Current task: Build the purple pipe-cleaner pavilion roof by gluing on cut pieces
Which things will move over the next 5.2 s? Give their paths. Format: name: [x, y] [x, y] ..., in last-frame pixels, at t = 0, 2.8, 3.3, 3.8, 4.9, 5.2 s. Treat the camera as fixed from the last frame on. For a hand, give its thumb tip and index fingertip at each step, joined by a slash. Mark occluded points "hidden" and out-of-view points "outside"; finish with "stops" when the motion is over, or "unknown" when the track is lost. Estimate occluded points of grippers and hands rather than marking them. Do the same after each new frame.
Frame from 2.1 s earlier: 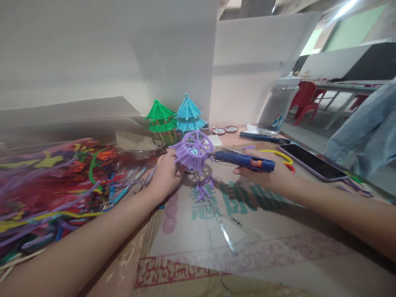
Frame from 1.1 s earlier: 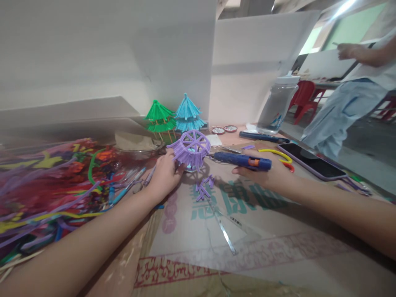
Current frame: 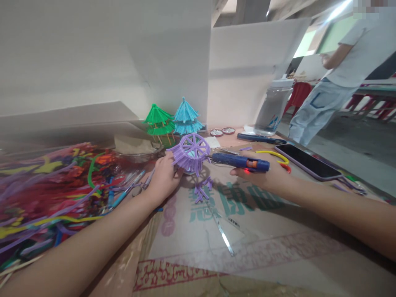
dark blue hot glue gun: [239, 162] [219, 134] stops
short purple pipe-cleaner piece: hidden hidden [208, 181] [211, 152] [209, 161] [208, 161]
right hand: [228, 170]/[242, 171] [234, 139]/[233, 133] [211, 182]/[210, 184] [212, 158]/[215, 158] [205, 166]/[207, 172] [205, 166]/[207, 170]

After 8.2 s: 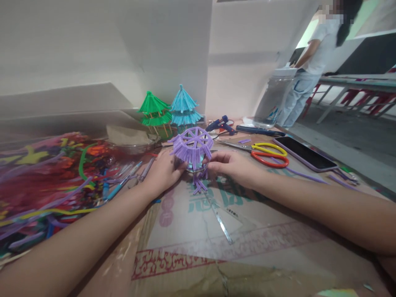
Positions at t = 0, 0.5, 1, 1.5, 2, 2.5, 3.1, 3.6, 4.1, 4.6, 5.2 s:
right hand: [204, 169]/[203, 166] [205, 163]/[206, 164] [207, 176]/[215, 183] [216, 170]/[210, 170] [213, 170]/[207, 167] [211, 165]/[217, 160] [205, 162]/[212, 168] [205, 160]/[212, 167] [212, 150]/[213, 164] [215, 155]/[208, 151] [213, 158]/[213, 163]

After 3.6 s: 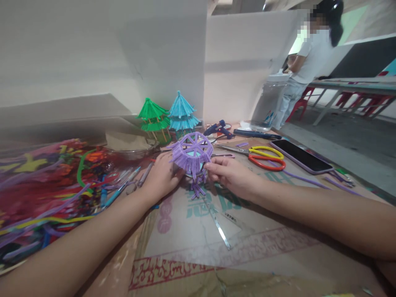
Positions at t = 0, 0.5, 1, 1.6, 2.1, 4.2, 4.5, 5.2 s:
purple pipe-cleaner pavilion: [192, 153] [192, 153] [190, 154] [191, 155] [184, 151] [187, 152] stops
right hand: [202, 165]/[210, 171] [209, 155]/[211, 168] [212, 159]/[205, 155] [210, 162]/[210, 167] [204, 168]/[211, 174] [211, 153]/[212, 161] [210, 154]/[212, 157] [203, 166]/[202, 157]

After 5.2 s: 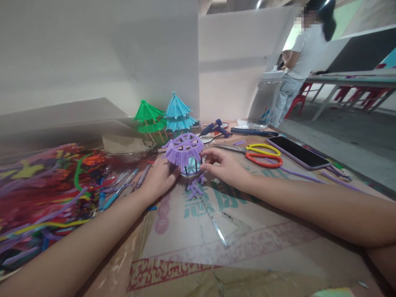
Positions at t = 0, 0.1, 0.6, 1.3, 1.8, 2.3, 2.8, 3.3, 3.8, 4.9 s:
right hand: [199, 166]/[198, 157] [199, 168]/[198, 158] [203, 159]/[206, 163] [206, 165]/[198, 153] [206, 167]/[194, 156] [207, 170]/[201, 165] [201, 171]/[208, 166] [200, 171]/[200, 165] [200, 171]/[194, 158] [207, 163]/[206, 162]

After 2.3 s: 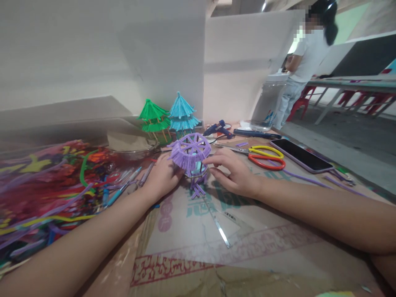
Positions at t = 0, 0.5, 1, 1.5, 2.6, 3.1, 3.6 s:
right hand: [211, 170]/[205, 165] [204, 171]/[212, 166] [204, 170]/[204, 165] [204, 171]/[199, 158] [211, 163]/[210, 162] [209, 155]/[210, 161] [207, 161]/[210, 164]

